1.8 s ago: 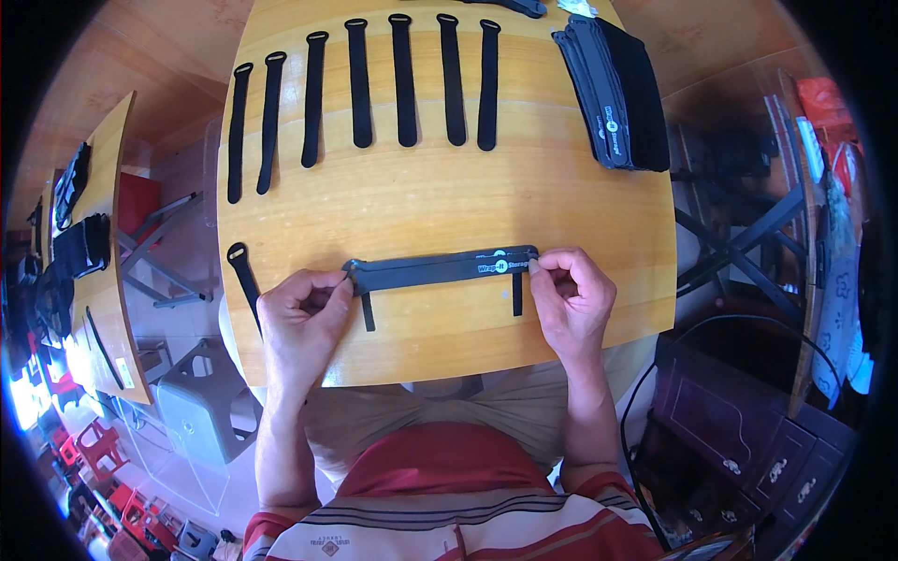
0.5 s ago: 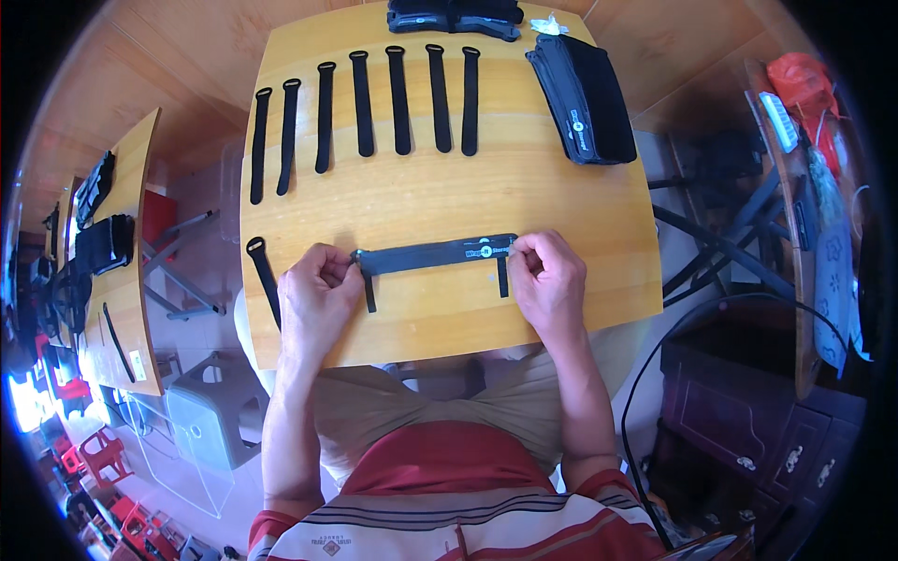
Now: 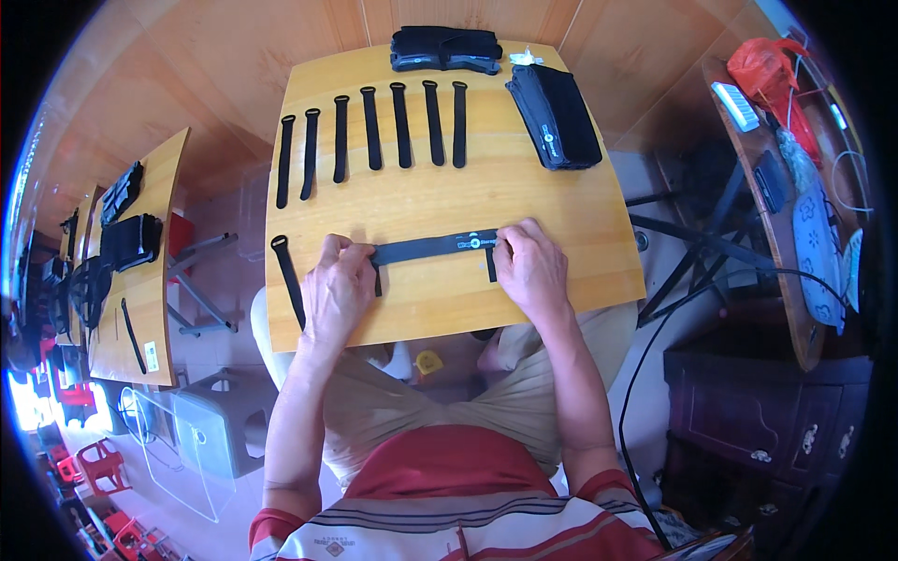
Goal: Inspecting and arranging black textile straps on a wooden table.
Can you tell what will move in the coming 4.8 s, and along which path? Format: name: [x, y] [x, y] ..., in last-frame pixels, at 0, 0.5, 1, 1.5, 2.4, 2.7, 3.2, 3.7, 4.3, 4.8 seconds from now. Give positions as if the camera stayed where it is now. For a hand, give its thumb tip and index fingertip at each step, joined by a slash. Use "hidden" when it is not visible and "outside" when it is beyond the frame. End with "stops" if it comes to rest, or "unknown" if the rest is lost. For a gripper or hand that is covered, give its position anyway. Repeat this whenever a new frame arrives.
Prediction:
black strap with white logo: [292, 283] [292, 283] [292, 283] [292, 283] [292, 283] [299, 288] [384, 379] [435, 288] [438, 262] [440, 260]
left hand: [363, 264]/[367, 252] [392, 280]/[378, 245] [408, 293]/[393, 250] [409, 292]/[381, 247] [283, 357]/[278, 345] [288, 369]/[280, 355] [366, 409]/[363, 401] [373, 312]/[377, 310] [372, 268]/[371, 268] [368, 267]/[369, 267]
right hand: [505, 241]/[505, 237] [444, 269]/[447, 238] [459, 276]/[476, 235] [467, 273]/[485, 232] [354, 373]/[338, 347] [317, 350]/[306, 334] [407, 363]/[404, 348] [510, 277]/[501, 270] [509, 252]/[508, 245] [513, 248]/[511, 238]

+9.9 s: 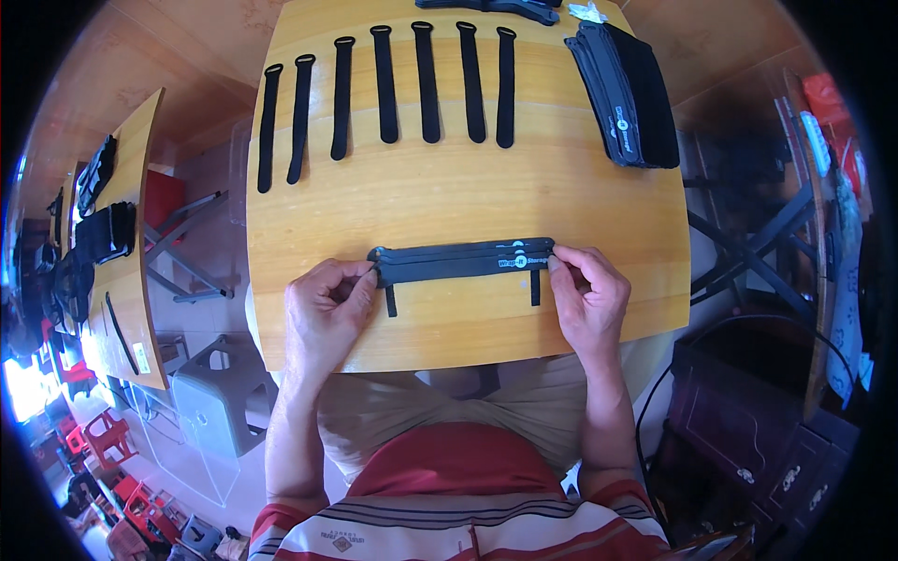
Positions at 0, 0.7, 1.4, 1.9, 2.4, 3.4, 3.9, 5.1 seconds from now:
black strap with white logo: [505, 87] [505, 87] [505, 87] [505, 87] [505, 87] [505, 87] [505, 87] [548, 100]
left hand: [370, 279]/[368, 275] [368, 278]/[366, 274] [369, 277]/[365, 270] [367, 275]/[370, 258] [472, 315]/[449, 255] [389, 310]/[363, 253] [393, 310]/[367, 256] [377, 315]/[344, 263]
right hand: [555, 260]/[556, 250] [554, 260]/[555, 249] [551, 259]/[552, 250] [550, 253]/[550, 247] [537, 253]/[545, 242] [489, 285]/[516, 231] [510, 247]/[530, 209] [580, 154]/[586, 154]

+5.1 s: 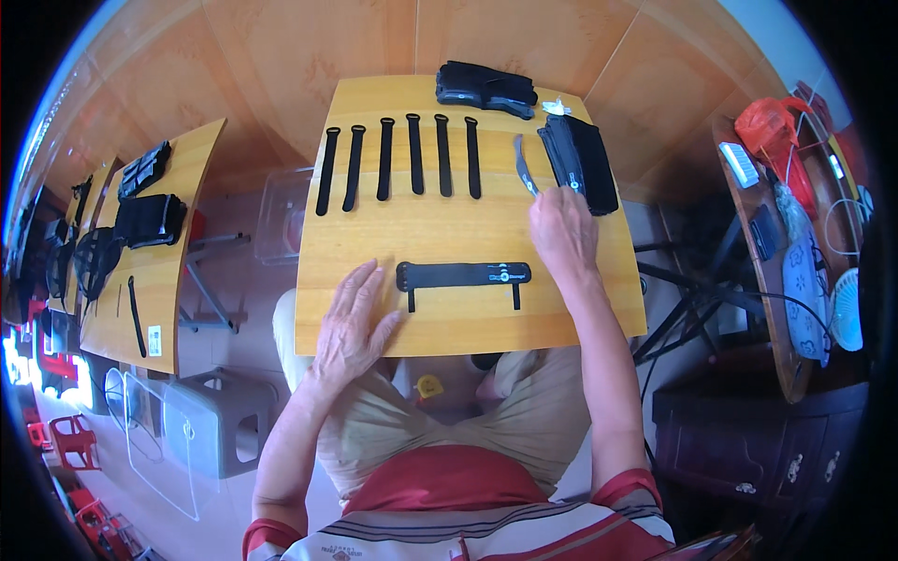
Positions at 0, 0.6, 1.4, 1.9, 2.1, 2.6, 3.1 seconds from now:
black strap with white logo: [523, 168] [494, 426] [478, 351] [469, 333] [465, 320] [467, 284] [464, 280]
left hand: [398, 315]/[380, 269] [458, 415]/[467, 390] [417, 361]/[412, 359] [415, 340]/[407, 336] [404, 331]/[401, 324] [398, 288]/[397, 291] [397, 286]/[395, 289]
right hand: [546, 206]/[550, 205] [543, 402]/[555, 396] [542, 338]/[536, 327] [538, 323]/[531, 313] [535, 318]/[534, 310] [537, 282]/[534, 273] [532, 279]/[529, 271]

